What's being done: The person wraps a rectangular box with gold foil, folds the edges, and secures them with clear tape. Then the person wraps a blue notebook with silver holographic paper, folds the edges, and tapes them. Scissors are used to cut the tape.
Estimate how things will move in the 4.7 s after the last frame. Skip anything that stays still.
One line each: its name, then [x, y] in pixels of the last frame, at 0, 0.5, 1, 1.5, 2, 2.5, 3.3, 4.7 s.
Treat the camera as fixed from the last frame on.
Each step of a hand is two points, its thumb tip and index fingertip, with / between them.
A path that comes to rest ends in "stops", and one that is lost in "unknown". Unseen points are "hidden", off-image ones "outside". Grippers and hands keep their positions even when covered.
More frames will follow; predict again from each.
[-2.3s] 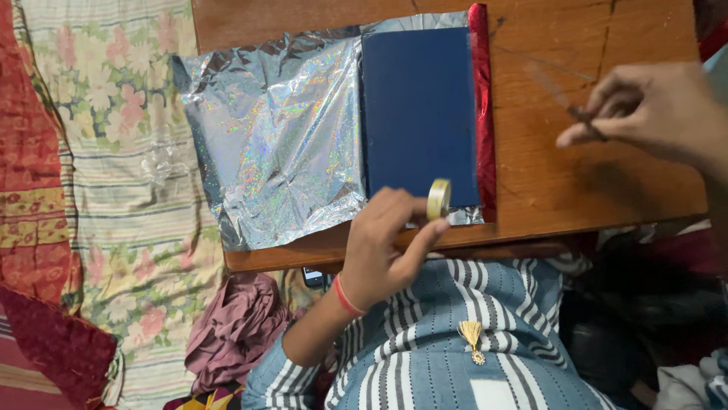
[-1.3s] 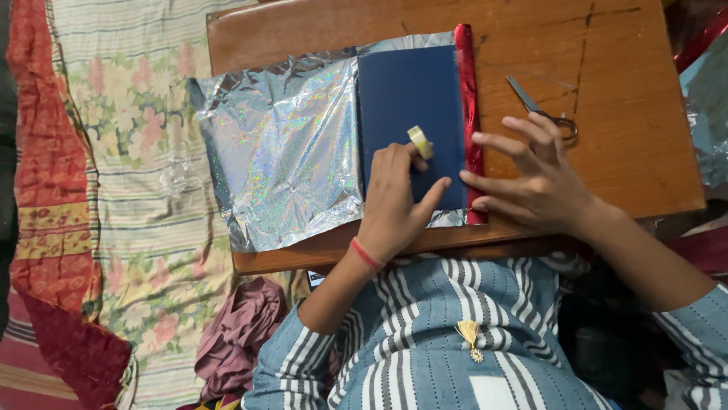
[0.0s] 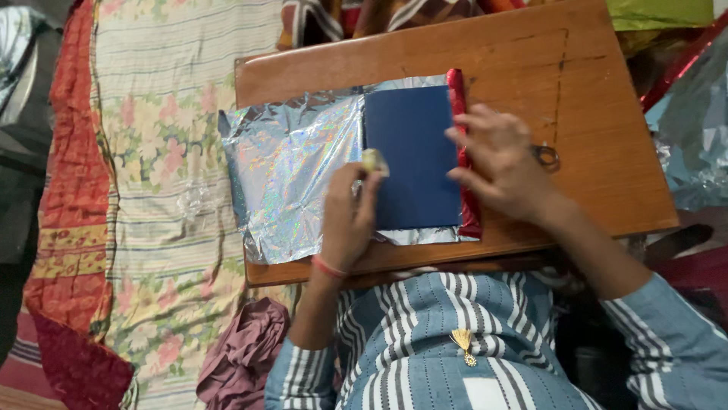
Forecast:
roll of clear tape: [374, 163] [342, 171] [334, 174] [322, 175] [437, 190] [598, 121] stops
red and silver holographic wrapping paper: [336, 169] [339, 157] [344, 160] [345, 157] [340, 165] [347, 168] [403, 169] [434, 156]
left hand: [375, 175]/[374, 172] [345, 183]/[337, 174] [336, 186]/[332, 180] [325, 187]/[322, 182] [436, 212]/[431, 195] [245, 185]/[208, 180] [493, 82]/[484, 76] [374, 80]/[368, 38]
right hand: [454, 177]/[448, 135] [404, 226]/[389, 185] [420, 222]/[403, 178] [465, 176]/[473, 120] [450, 205]/[451, 145] [577, 124]/[626, 80] [513, 124]/[493, 120] [457, 151]/[465, 108]

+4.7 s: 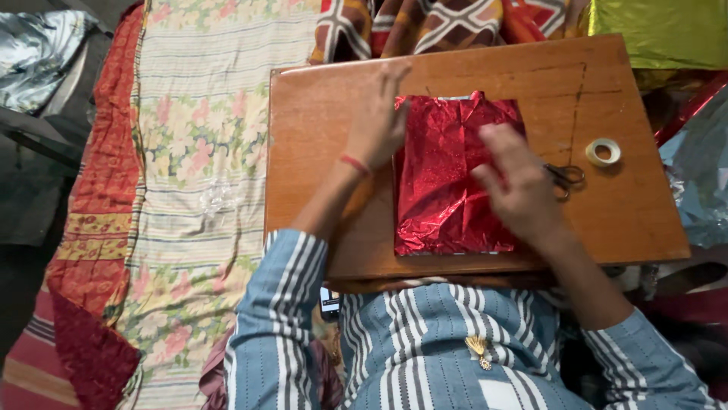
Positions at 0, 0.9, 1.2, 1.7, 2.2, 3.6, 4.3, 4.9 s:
red and silver holographic wrapping paper: [455, 174] [460, 172] [458, 174] [463, 172] [468, 152] [474, 202] [469, 193] [463, 203]
left hand: [405, 105]/[404, 69] [454, 202]/[423, 154] [403, 168]/[387, 146] [400, 141]/[400, 153] [447, 130]/[429, 100] [497, 199]/[481, 157] [466, 148]/[469, 105] [443, 169]/[452, 158]
right hand: [478, 170]/[487, 133] [519, 161]/[551, 132] [507, 179]/[544, 145] [476, 185]/[491, 161] [487, 177]/[497, 156] [477, 142]/[480, 131] [465, 131]/[468, 114] [492, 175]/[488, 163]

